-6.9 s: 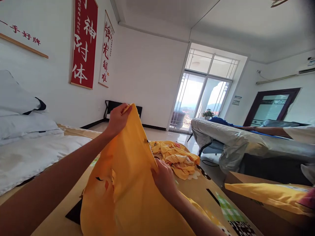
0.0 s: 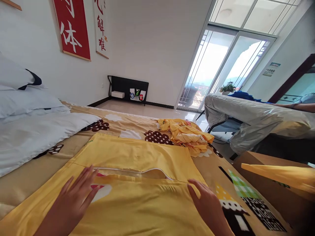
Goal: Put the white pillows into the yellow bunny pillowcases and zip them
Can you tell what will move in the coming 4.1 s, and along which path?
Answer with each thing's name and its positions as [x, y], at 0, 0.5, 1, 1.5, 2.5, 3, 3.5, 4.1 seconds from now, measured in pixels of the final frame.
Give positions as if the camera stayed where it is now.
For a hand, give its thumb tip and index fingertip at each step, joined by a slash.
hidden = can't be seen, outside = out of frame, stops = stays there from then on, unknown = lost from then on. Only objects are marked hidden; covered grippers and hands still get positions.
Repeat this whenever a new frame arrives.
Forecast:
yellow bunny pillowcase: [138, 190] [138, 190] [142, 159] [143, 162] [142, 168] [135, 170] stops
left hand: [104, 179]/[110, 164] [115, 150]/[113, 145] [122, 145]/[121, 146] [123, 141]/[122, 144] [135, 142]/[134, 144] [116, 147]/[117, 142] [130, 148]/[131, 143] [99, 142]/[100, 138]
right hand: [186, 186]/[183, 183] [173, 158]/[174, 154] [170, 149]/[169, 152] [171, 148]/[169, 150] [162, 146]/[160, 146] [168, 152]/[168, 148] [158, 153]/[158, 147] [184, 154]/[185, 151]

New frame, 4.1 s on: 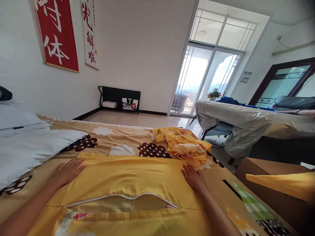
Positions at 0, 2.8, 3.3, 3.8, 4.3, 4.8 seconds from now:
white pillow with navy stripe: [30, 151] outside [119, 61] [314, 35] outside [228, 193]
left hand: [82, 166]/[84, 160] [31, 15]/[41, 43] unknown

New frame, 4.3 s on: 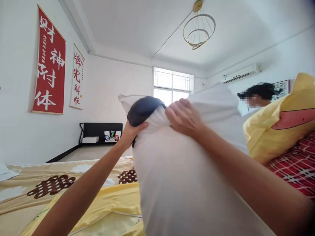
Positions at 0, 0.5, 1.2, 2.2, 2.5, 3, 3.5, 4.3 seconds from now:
yellow bunny pillowcase: [106, 213] [106, 213] [106, 213] [106, 213] outside outside [31, 235] outside
white pillow with navy stripe: [192, 170] [172, 184] [155, 192] [168, 165] [148, 203] [137, 203] [139, 205] [143, 212]
left hand: [149, 122]/[145, 115] [144, 139]/[139, 136] [125, 144]/[117, 137] outside outside unknown
right hand: [168, 112]/[168, 115] [190, 149]/[185, 152] [132, 158]/[125, 153] [154, 133]/[153, 130] [114, 210]/[107, 203] [103, 207]/[98, 206] [87, 219]/[86, 220] outside/[90, 215]

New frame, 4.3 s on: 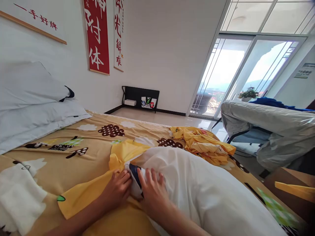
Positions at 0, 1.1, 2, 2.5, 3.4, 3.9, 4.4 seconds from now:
yellow bunny pillowcase: [111, 197] [129, 213] [120, 186] [125, 183] [127, 191] [124, 188] [121, 199]
white pillow with navy stripe: [197, 193] [203, 191] [182, 183] [186, 188] [195, 199] [202, 190] [204, 190]
left hand: [129, 185]/[131, 186] [139, 186]/[130, 187] [146, 152]/[149, 152] [165, 146]/[165, 146] [155, 174]/[156, 174] [145, 223]/[135, 213] outside
right hand: [143, 188]/[140, 167] [122, 189]/[120, 182] [168, 165]/[164, 159] unknown

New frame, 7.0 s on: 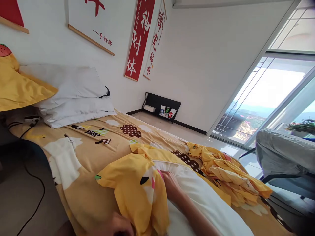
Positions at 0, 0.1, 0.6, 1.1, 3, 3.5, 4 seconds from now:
yellow bunny pillowcase: [138, 184] [136, 184] [131, 182] [127, 180] [147, 162] [145, 164] [157, 171]
white pillow with navy stripe: [199, 203] [201, 206] [199, 214] [193, 213] hidden [182, 216] hidden
left hand: [129, 224]/[122, 235] [119, 192]/[116, 203] [135, 155]/[128, 158] [141, 154]/[138, 157] [205, 182]/[206, 182] [181, 189]/[181, 189] outside/[185, 223]
right hand: [154, 182]/[156, 185] [152, 189]/[155, 191] [142, 188]/[145, 191] [137, 194]/[135, 197] unknown

